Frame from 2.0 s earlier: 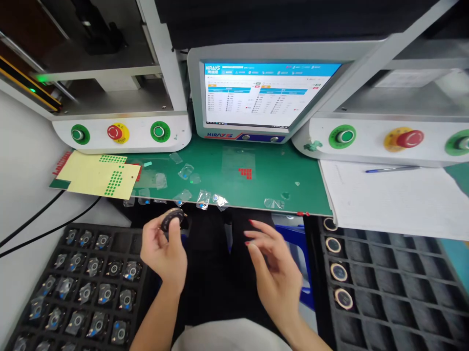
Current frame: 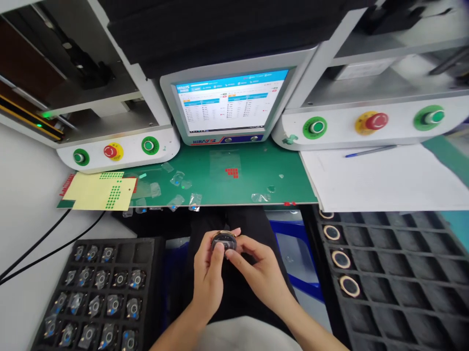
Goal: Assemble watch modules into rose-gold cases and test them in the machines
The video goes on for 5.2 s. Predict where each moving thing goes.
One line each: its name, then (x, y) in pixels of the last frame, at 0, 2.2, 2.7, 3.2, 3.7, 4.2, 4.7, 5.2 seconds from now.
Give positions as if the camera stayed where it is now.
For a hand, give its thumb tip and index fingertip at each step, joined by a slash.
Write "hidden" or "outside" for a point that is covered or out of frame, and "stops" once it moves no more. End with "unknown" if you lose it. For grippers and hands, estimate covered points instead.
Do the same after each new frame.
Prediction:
rose-gold watch: (224, 243) hidden hidden hidden hidden hidden (309, 319) (309, 319)
rose-gold watch: (119, 279) (119, 279) (111, 293) (107, 297) (195, 290) (189, 285) (199, 301) (202, 296)
left hand: (222, 239)/(232, 236) (193, 271)/(199, 267) (125, 283)/(122, 282) (122, 280)/(121, 280) (212, 280)/(223, 273) (216, 294)/(226, 287) (225, 324)/(248, 311) (238, 322)/(232, 267)
right hand: (224, 247)/(227, 259) (253, 251)/(257, 249) (219, 247)/(232, 251) (232, 237)/(248, 245) (217, 254)/(226, 251) (211, 250)/(214, 255) (226, 264)/(222, 272) (229, 260)/(226, 263)

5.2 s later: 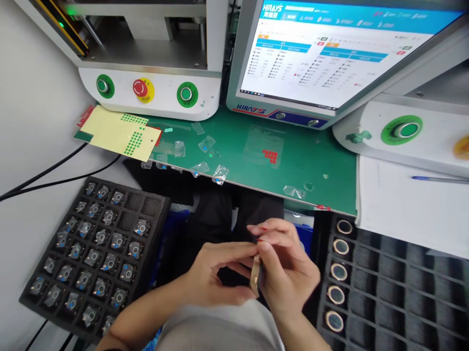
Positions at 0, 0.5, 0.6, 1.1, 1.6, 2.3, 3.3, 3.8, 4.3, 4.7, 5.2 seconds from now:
rose-gold watch: (256, 275) (255, 255) (254, 254) (256, 253) (254, 258) (220, 239) (241, 255) (252, 265) (268, 275) (256, 275) (260, 285)
left hand: (262, 301)/(269, 249) (249, 267)/(267, 240) (248, 264)/(268, 240) (250, 264)/(270, 241) (249, 270)/(271, 244) (230, 225)/(229, 241) (250, 260)/(262, 266) (262, 273)/(281, 266) (273, 285)/(291, 273) (253, 255)/(265, 279) (253, 255)/(268, 284)
right hand: (261, 240)/(261, 243) (269, 272)/(272, 282) (267, 270)/(269, 280) (267, 268)/(267, 277) (256, 271)/(271, 268) (272, 252)/(274, 250) (254, 253)/(250, 235) (260, 260)/(258, 251) (275, 263)/(271, 267) (312, 293)/(296, 250) (279, 292)/(323, 274)

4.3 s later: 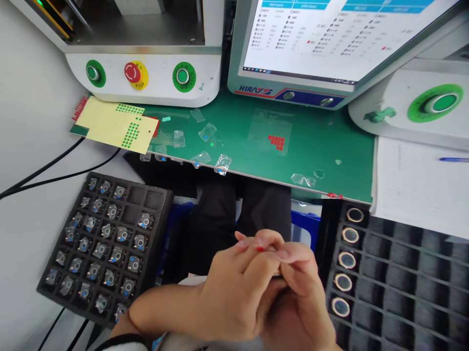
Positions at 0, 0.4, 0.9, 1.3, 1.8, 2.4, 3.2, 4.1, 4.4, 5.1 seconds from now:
rose-gold watch: (277, 272) (263, 271) (266, 282) (281, 287) (266, 172) (250, 157) (236, 143) stops
clear film with blue tab: (145, 222) (145, 222) (145, 222) (145, 222) (145, 222) (145, 222) (145, 226) (159, 200) (184, 148) (160, 161)
left hand: (282, 280)/(301, 266) (259, 250)/(273, 274) (259, 249)/(276, 279) (279, 257)/(283, 271) (278, 159)/(269, 176) (250, 136)/(244, 133) (146, 222)/(143, 220) (154, 194)/(151, 199) (185, 144)/(182, 147) (143, 170)/(147, 171)
right hand: (284, 257)/(281, 263) (329, 292)/(309, 243) (289, 288)/(342, 271) (307, 287)/(383, 275) (307, 224)/(325, 211) (263, 215)/(265, 214) (252, 215)/(262, 211) (254, 213)/(256, 210) (257, 213)/(256, 209) (258, 214)/(261, 214)

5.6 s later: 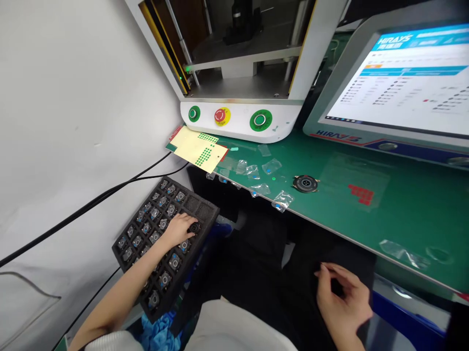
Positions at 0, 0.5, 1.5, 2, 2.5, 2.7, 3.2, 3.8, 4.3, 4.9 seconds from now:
rose-gold watch: (194, 228) (246, 253) (342, 336) (360, 347) outside outside outside outside outside (377, 331)
left hand: (199, 230)/(196, 224) (245, 255)/(246, 243) outside/(352, 313) outside/(388, 321) outside outside outside/(426, 347) outside/(431, 347) outside (361, 322)/(406, 342)
right hand: (321, 265)/(321, 271) (286, 275)/(303, 265) (398, 334)/(449, 350) outside unknown

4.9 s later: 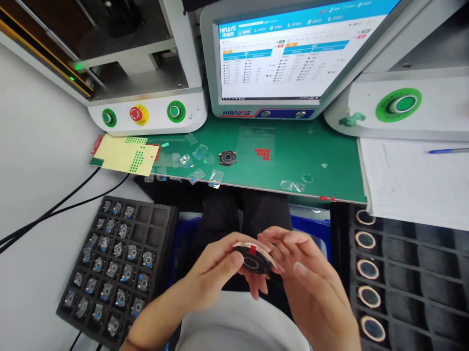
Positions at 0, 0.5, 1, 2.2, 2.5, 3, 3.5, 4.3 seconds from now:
rose-gold watch: (254, 257) (247, 256) (257, 267) (260, 288) (262, 287) (255, 274) (287, 237) (295, 225)
left hand: (248, 257)/(274, 254) (250, 247)/(254, 261) (257, 275)/(277, 269) (251, 261)/(263, 285) (253, 258)/(265, 300) (251, 247)/(262, 281) (237, 174)/(237, 169) (227, 160)/(228, 153)
right hand: (299, 257)/(285, 243) (268, 259)/(264, 244) (260, 262)/(243, 247) unknown

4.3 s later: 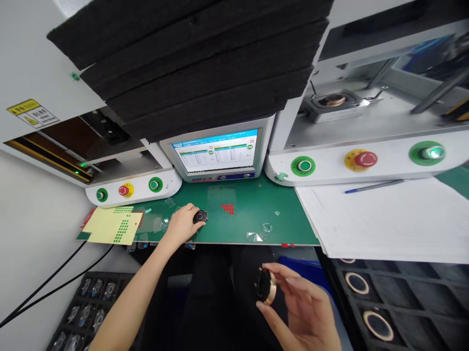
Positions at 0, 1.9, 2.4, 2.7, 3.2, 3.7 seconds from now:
rose-gold watch: (200, 216) (214, 204) stops
rose-gold watch: (265, 286) (245, 199) stops
rose-gold watch: hidden (128, 148) (124, 157) (121, 163) (195, 214) hidden
rose-gold watch: (333, 99) hidden hidden hidden (284, 207) (287, 205)
right hand: (266, 300)/(285, 284) (342, 104)/(353, 124) unknown

